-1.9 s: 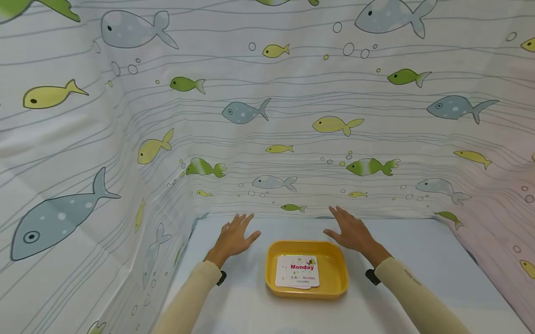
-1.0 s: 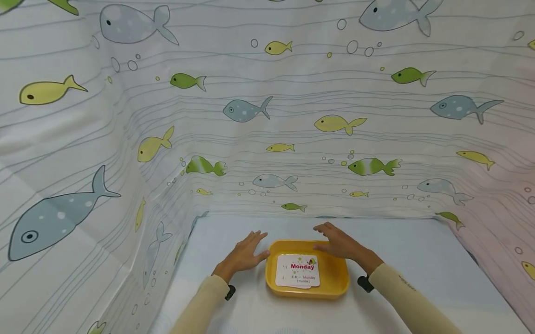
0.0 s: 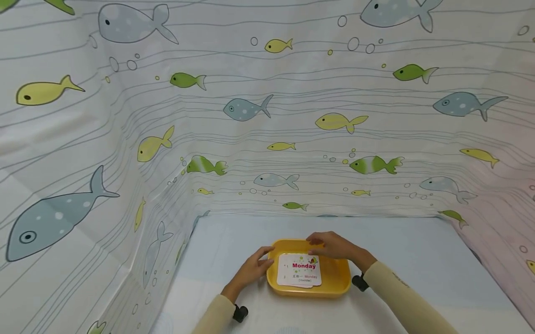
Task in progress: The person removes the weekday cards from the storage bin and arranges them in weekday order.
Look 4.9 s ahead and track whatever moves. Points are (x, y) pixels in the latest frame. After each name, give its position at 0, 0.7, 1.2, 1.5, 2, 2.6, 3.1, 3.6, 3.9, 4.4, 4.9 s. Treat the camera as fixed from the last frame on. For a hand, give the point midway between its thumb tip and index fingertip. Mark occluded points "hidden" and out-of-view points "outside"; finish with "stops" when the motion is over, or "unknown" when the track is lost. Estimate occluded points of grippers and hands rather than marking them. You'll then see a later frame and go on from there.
right hand: (303, 250) (298, 250) (296, 253) (295, 255) (293, 261) (294, 267) (295, 271) (292, 266) (292, 266) (288, 268) (286, 268)

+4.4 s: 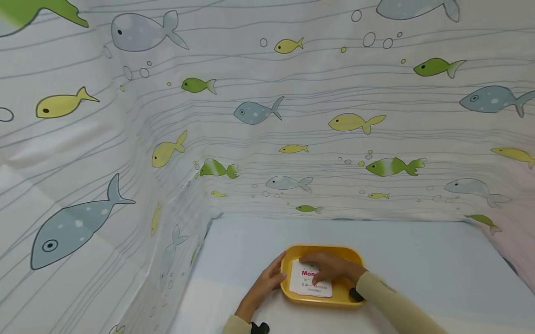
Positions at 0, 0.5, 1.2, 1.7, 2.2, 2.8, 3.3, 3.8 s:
Monday card: (312, 277) (312, 279) (314, 285) (315, 286) (308, 285) (332, 262) (368, 241) (385, 244)
right hand: (301, 273) (299, 274) (299, 275) (300, 275) (300, 276) (325, 251) (366, 233) (386, 232)

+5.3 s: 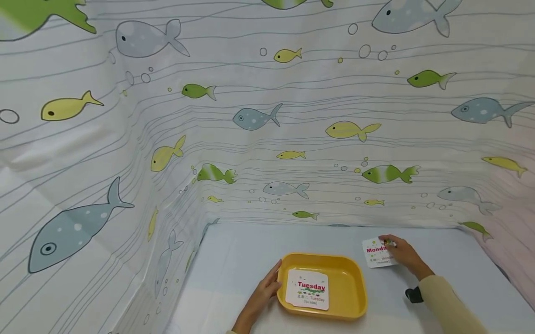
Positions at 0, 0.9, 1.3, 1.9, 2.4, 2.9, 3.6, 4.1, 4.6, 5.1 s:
right hand: (380, 244) (378, 243) (376, 245) (376, 245) (385, 243) (372, 246) (345, 247) (321, 264) (310, 272) (305, 274)

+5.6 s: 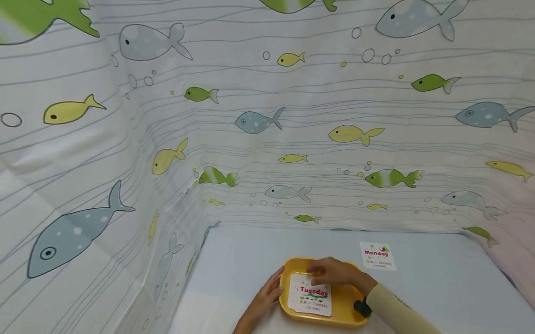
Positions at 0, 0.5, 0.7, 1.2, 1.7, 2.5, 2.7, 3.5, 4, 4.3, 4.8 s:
Tuesday card: (310, 295) (310, 295) (310, 295) (310, 295) (309, 295) (310, 294) (311, 294) (321, 277) (329, 270) (332, 269) (335, 262)
right hand: (305, 281) (301, 287) (300, 291) (300, 293) (299, 292) (299, 288) (301, 284) (313, 269) (323, 264) (326, 260) (328, 258)

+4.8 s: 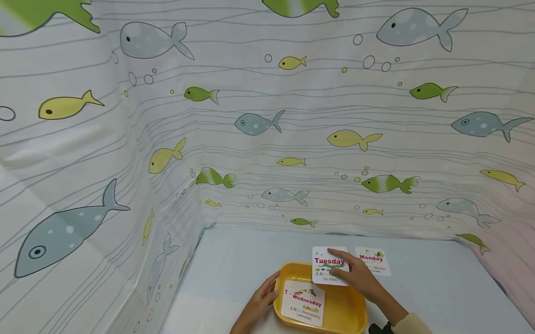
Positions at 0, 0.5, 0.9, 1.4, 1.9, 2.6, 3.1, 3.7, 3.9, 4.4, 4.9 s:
Tuesday card: (331, 266) (336, 262) (358, 254) (390, 248) (401, 251) (403, 261) stops
right hand: (324, 262) (334, 256) (356, 248) (387, 242) (402, 246) (402, 256) (401, 257) (399, 261) (399, 262) (400, 262) (398, 258)

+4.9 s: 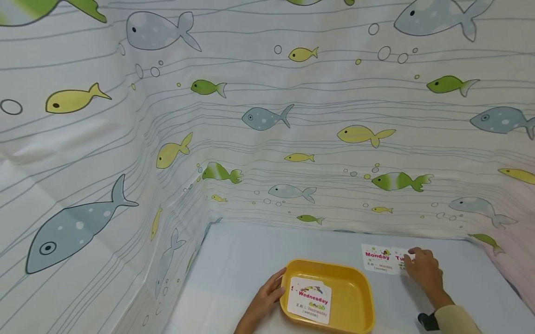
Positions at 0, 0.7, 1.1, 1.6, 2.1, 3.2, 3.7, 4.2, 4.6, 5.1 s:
right hand: (408, 257) (372, 250) (351, 254) (323, 264) (309, 272) (298, 287) (301, 295) (300, 294) (299, 295) (302, 285)

